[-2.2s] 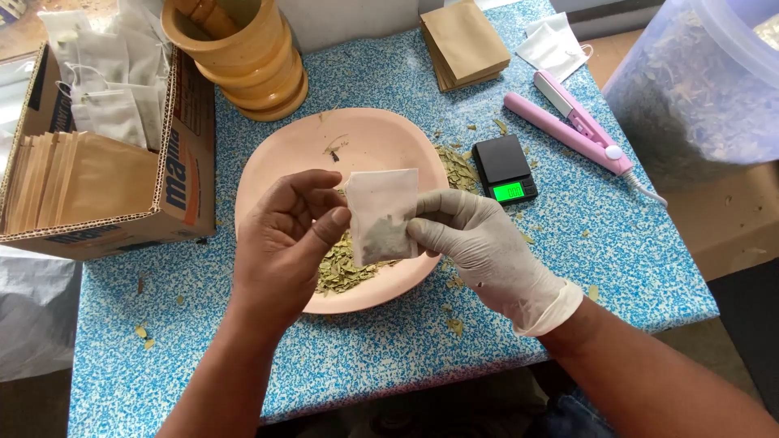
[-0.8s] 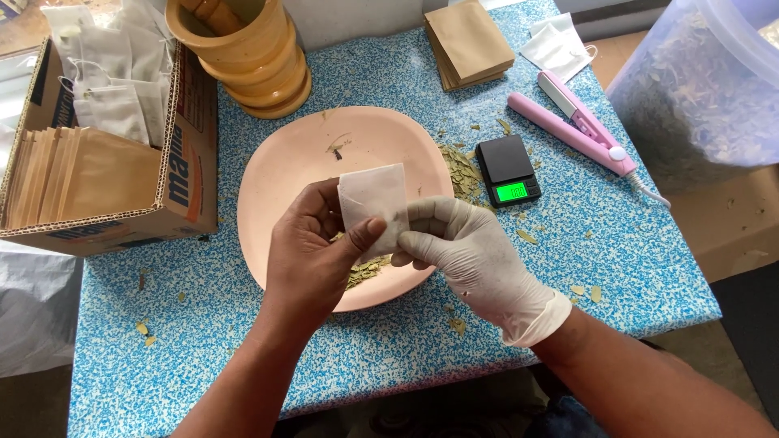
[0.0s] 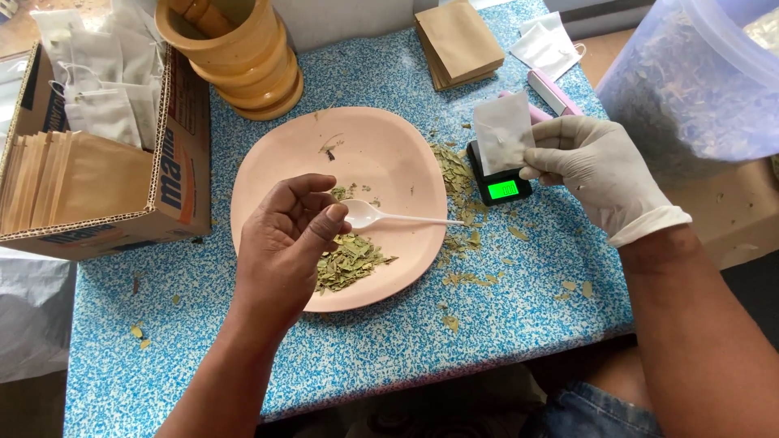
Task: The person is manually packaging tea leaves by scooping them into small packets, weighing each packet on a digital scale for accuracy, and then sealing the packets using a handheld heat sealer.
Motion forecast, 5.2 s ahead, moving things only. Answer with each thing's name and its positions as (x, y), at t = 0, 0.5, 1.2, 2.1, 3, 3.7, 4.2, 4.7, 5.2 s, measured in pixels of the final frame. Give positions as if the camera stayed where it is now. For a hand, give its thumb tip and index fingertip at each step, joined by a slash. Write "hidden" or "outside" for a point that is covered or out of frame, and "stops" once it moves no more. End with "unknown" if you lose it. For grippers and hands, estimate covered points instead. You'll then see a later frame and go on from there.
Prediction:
white filter tea bag with leaves: (503, 134) (498, 143) (499, 146) (499, 146) (499, 146) (499, 146) (499, 146) (497, 143) (346, 190)
left hand: (342, 209)/(337, 184) (339, 208)/(334, 184) (337, 207)/(334, 183) (338, 208)/(335, 184) (341, 210)/(337, 186) (344, 210)/(338, 186) (343, 211)/(339, 187) (332, 208)/(330, 184) (329, 221)/(315, 180)
right hand: (521, 157)/(524, 141) (523, 159)/(521, 139) (537, 139)/(533, 141) (539, 139)/(532, 142) (539, 141)/(531, 145) (538, 139)/(532, 143) (534, 140)/(528, 140) (520, 143)/(522, 114) (379, 210)/(369, 166)

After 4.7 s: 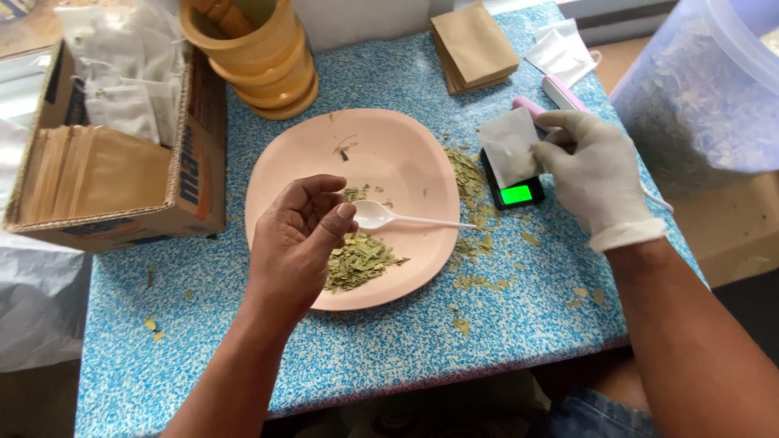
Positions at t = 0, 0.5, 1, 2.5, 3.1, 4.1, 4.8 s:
white filter tea bag with leaves: (511, 147) (364, 189) (315, 200) (330, 225) (334, 215) (355, 216) (352, 212)
white plastic spoon: (410, 219) (410, 219) (410, 219) (389, 196) (392, 207) (395, 212) (395, 215)
left hand: (349, 207)/(346, 184) (345, 220)/(330, 179) (312, 206)/(311, 195) (321, 222)/(300, 247) (330, 245)/(318, 185) (332, 235)/(332, 198) (323, 230)/(322, 189)
right hand: (534, 147)/(537, 118) (396, 210)/(389, 166) (395, 214)/(392, 186) (399, 200)/(385, 189) (391, 215)/(389, 196) (395, 220)/(387, 202) (389, 228)/(389, 208)

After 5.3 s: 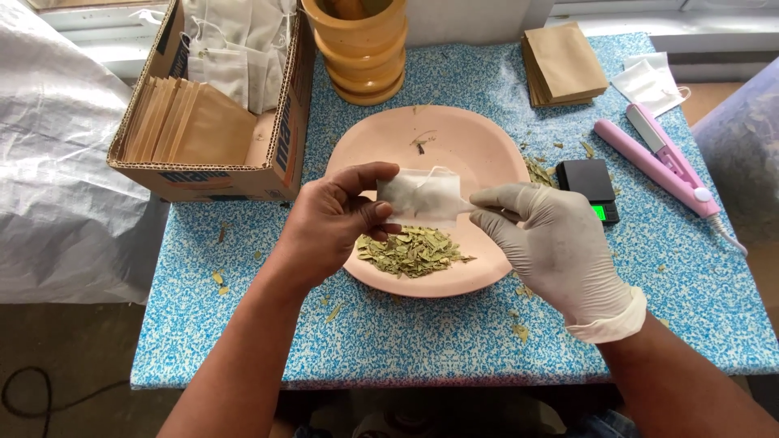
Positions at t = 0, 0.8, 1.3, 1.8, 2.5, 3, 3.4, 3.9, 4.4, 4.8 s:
white filter tea bag with leaves: (419, 197) (402, 191) (405, 204) (383, 173) (426, 197) (438, 199) (437, 212) (442, 223) (446, 217) (444, 217)
white plastic spoon: (469, 207) (483, 200) (479, 202) (488, 195) (460, 239) stops
left hand: (391, 211)/(395, 173) (376, 205)/(374, 175) (397, 212)/(399, 199) (371, 181)/(376, 177) (429, 212)/(430, 192) (424, 204)/(426, 178) (436, 218)/(428, 212) (447, 228)/(438, 217) (443, 226)/(438, 195) (437, 220)/(435, 192)
right hand: (471, 218)/(475, 198) (486, 211)/(484, 194) (481, 213)/(481, 193) (491, 210)/(493, 189) (456, 197)/(457, 183) (459, 192)/(460, 189) (462, 215)/(461, 179) (457, 220)/(455, 183) (452, 227)/(459, 181) (448, 231)/(456, 177)

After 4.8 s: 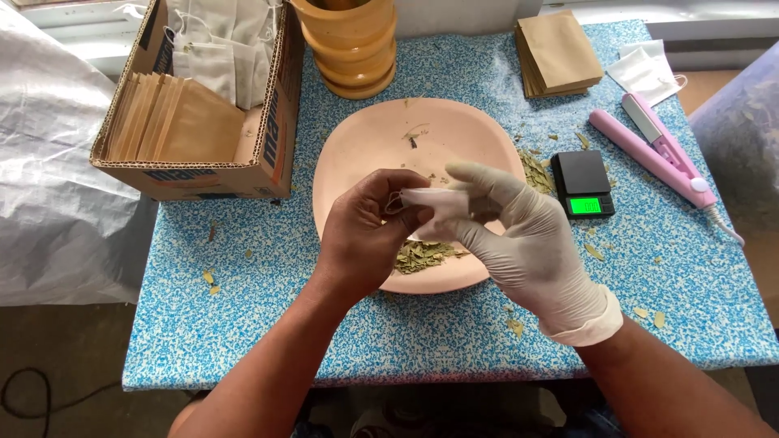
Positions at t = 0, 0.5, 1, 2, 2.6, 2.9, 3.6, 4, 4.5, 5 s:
white filter tea bag with leaves: (436, 212) (443, 222) (450, 230) (457, 205) (446, 212) (443, 211) (443, 216) (440, 218) (447, 210) (434, 202)
left hand: (429, 215)/(426, 186) (438, 220)/(429, 186) (434, 217)/(429, 186) (424, 200)/(425, 195) (436, 212)/(428, 202) (431, 209)/(406, 154) (429, 205)/(416, 172) (426, 203)/(412, 171) (445, 215)/(438, 194) (431, 206)/(426, 200)
right hand: (439, 226)/(447, 171) (436, 235)/(449, 167) (440, 232)/(450, 168) (466, 207)/(470, 162) (455, 224)/(459, 164) (444, 226)/(472, 142) (445, 230)/(465, 147) (446, 229)/(454, 167) (453, 222)/(460, 164) (460, 222)/(465, 170)

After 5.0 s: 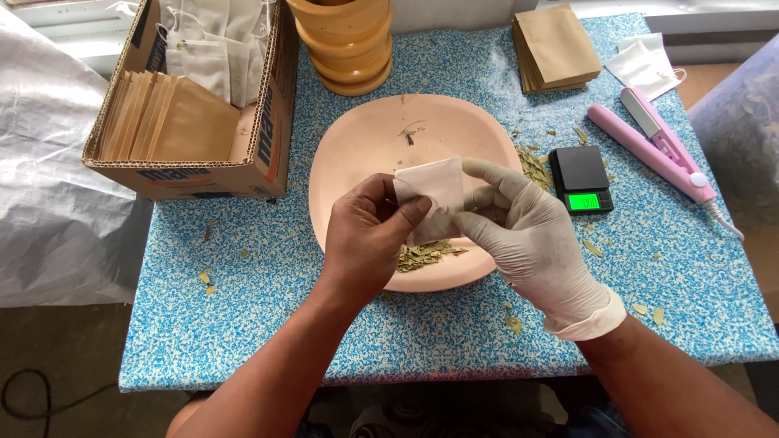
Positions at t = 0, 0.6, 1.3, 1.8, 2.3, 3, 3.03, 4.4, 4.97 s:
white filter tea bag with leaves: (431, 200) (429, 193) (417, 188) (420, 191) (418, 191) (415, 188) (414, 188) (418, 190) (439, 198)
left hand: (427, 204)/(423, 198) (442, 214)/(432, 185) (432, 211)/(425, 183) (438, 214)/(429, 184) (436, 216)/(425, 184) (434, 213)/(421, 182) (433, 213)/(421, 182) (437, 214)/(425, 183) (454, 223)/(444, 197)
right hand: (457, 220)/(461, 167) (457, 217)/(461, 164) (600, 169)/(591, 131) (604, 169)/(585, 133) (604, 166)/(584, 133) (628, 162)/(610, 109) (630, 164)/(610, 110) (611, 184)/(600, 147) (473, 224)/(466, 185)

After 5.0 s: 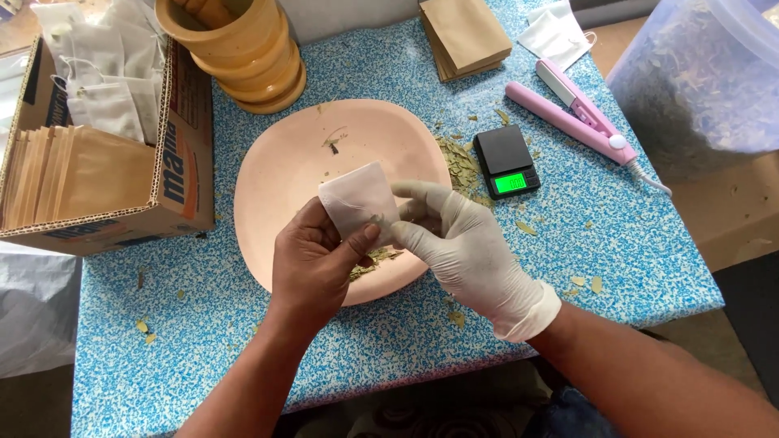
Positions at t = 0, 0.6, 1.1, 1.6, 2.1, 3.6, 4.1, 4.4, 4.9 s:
white filter tea bag with leaves: (360, 207) (415, 167) (503, 135) (503, 143) stops
left hand: (377, 231)/(367, 204) (369, 226)/(363, 197) (360, 222)/(357, 197) stops
right hand: (390, 230)/(381, 191) (446, 184)/(442, 139) (524, 145)/(525, 105) (532, 153)/(527, 106) (551, 125)/(554, 95) stops

